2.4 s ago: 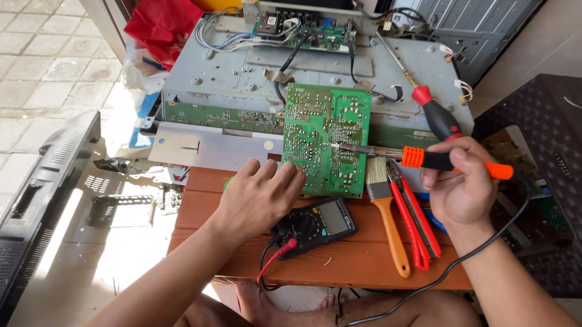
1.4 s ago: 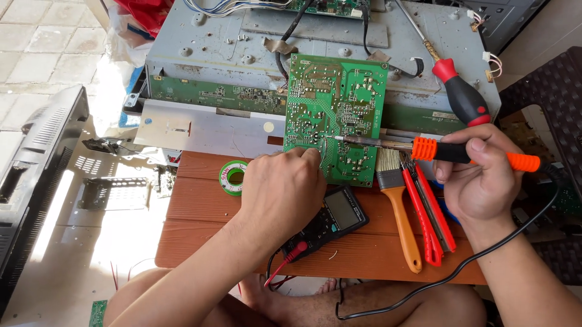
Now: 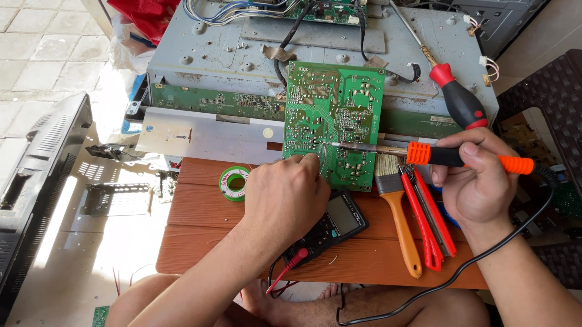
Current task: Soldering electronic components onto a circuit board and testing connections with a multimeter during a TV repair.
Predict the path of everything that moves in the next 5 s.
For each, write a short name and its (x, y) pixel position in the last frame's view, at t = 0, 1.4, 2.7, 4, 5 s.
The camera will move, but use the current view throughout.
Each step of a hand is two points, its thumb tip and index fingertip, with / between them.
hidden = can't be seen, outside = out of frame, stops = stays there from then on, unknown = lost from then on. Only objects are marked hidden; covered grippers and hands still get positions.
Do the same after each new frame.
left hand: (313, 176)/(303, 184) (316, 175)/(304, 185) (320, 177)/(309, 184) (324, 166)/(315, 179) (327, 175)/(319, 184)

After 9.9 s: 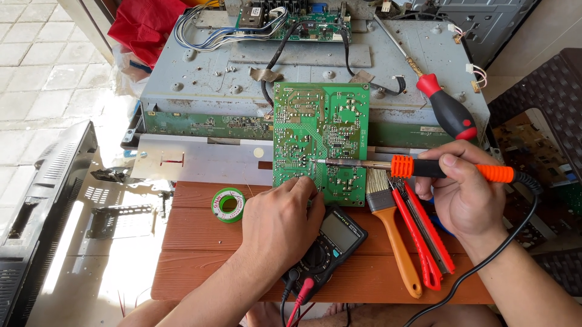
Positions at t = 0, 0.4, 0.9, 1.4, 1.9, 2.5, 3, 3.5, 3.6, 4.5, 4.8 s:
right hand: (451, 160)/(429, 161) (449, 161)/(428, 161) (448, 163)/(427, 163) (455, 164)/(431, 163) (458, 162)/(435, 162) (464, 163)/(439, 162) stops

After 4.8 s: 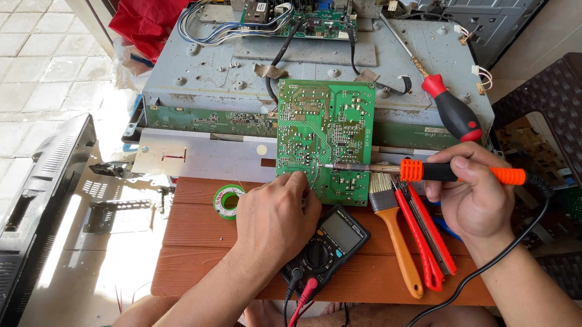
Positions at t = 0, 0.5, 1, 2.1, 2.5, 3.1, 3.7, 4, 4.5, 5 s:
left hand: (307, 191)/(295, 202) (307, 192)/(296, 200) (306, 192)/(295, 201) (302, 185)/(293, 190) (294, 186)/(289, 191) (296, 183)/(293, 191) stops

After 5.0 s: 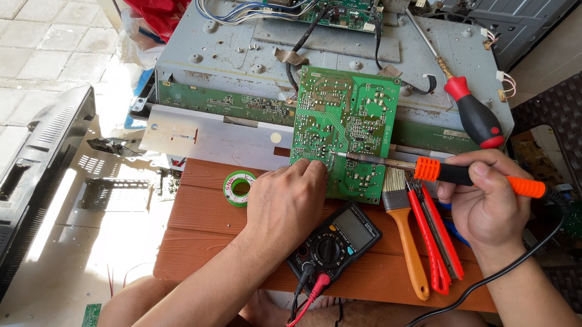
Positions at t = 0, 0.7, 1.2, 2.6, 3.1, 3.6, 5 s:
orange and black soldering iron: (437, 171) (439, 169) (439, 173) (439, 174) (440, 174) (441, 174) (450, 178)
right hand: (481, 171)/(456, 166) (482, 172)/(458, 164) (481, 178)/(456, 171) (482, 176)/(457, 170) (482, 177)/(459, 168) (482, 178)/(459, 170) (496, 180)/(468, 175)

